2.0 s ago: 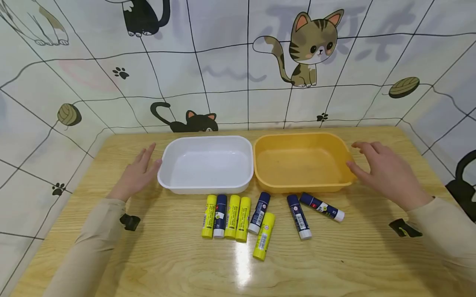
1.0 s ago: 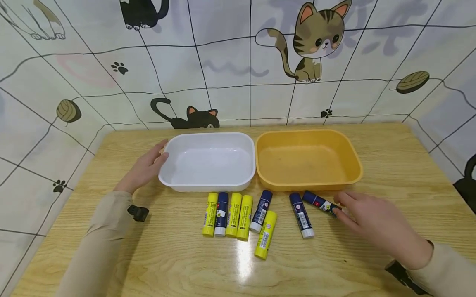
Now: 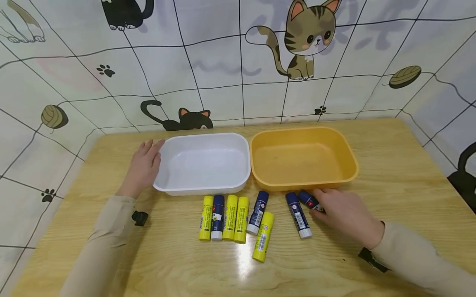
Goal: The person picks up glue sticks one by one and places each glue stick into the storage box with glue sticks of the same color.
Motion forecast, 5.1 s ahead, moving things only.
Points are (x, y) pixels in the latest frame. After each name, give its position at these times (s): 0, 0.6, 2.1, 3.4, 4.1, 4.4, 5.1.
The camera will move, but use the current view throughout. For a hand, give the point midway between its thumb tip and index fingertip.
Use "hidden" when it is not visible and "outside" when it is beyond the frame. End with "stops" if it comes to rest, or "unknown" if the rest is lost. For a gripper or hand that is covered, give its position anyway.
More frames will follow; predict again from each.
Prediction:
dark blue glue stick: (314, 204) (319, 212) (294, 159) (265, 165) (261, 166) stops
right hand: (315, 205) (319, 212) (293, 156) (265, 165) (262, 164) (263, 160) (265, 168)

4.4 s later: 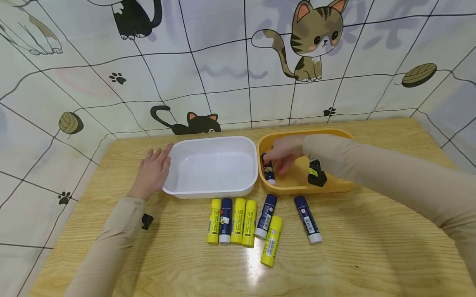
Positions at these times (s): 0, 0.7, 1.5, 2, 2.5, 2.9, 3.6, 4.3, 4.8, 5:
dark blue glue stick: (307, 219) (307, 219) (307, 219) (307, 219) (306, 220) (304, 219) (302, 220) (300, 205) (300, 193) (299, 186)
right hand: (271, 163) (273, 171) (306, 209) (315, 221) (307, 220) (305, 218) (302, 219) (300, 205) (301, 193) (300, 186)

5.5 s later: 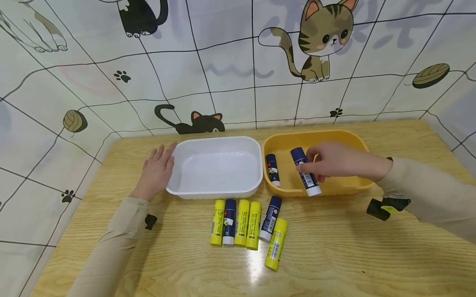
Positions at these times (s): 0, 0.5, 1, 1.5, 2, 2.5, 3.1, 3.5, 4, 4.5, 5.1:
dark blue glue stick: (306, 172) (308, 157) (304, 158) (292, 165) (285, 169) stops
right hand: (306, 171) (309, 156) (304, 158) (293, 165) (286, 168) (286, 169) (292, 162) (297, 160) (300, 173) (299, 189) (298, 204)

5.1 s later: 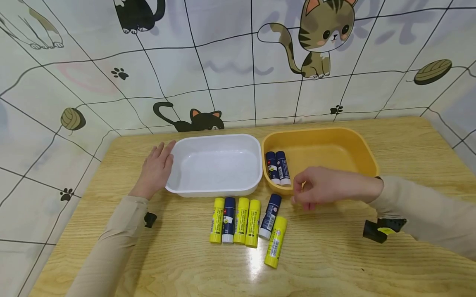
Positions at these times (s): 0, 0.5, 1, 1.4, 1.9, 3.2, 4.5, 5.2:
yellow glue stick: (276, 241) (276, 241) (276, 241) (276, 241) (276, 241) (277, 247) (269, 230) (256, 205)
right hand: (298, 202) (295, 220) (288, 228) (281, 233) (273, 239) (274, 245) (272, 222) (260, 196)

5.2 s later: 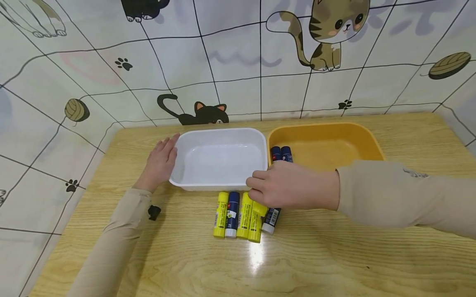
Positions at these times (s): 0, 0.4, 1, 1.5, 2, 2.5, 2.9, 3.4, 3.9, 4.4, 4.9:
yellow glue stick: (263, 200) (250, 183) (236, 168) (236, 170) (236, 171) (237, 172) (230, 166) stops
right hand: (265, 191) (255, 176) (242, 166) (239, 169) (235, 177) (235, 174) (235, 174) (235, 179) (247, 182) (265, 199) (273, 212)

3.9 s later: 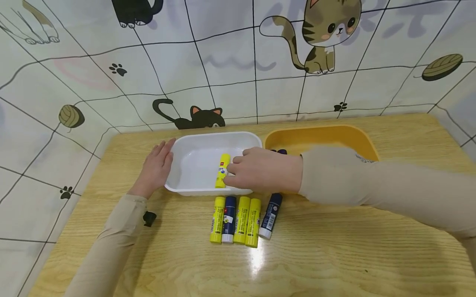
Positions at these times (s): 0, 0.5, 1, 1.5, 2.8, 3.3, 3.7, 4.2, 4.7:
dark blue glue stick: (271, 215) (271, 215) (271, 215) (271, 215) (271, 224) (273, 227) (273, 231) (274, 232) (281, 222)
right hand: (243, 187) (261, 203) (270, 217) (268, 223) (269, 222) (273, 225) (273, 231) (276, 235) (283, 224)

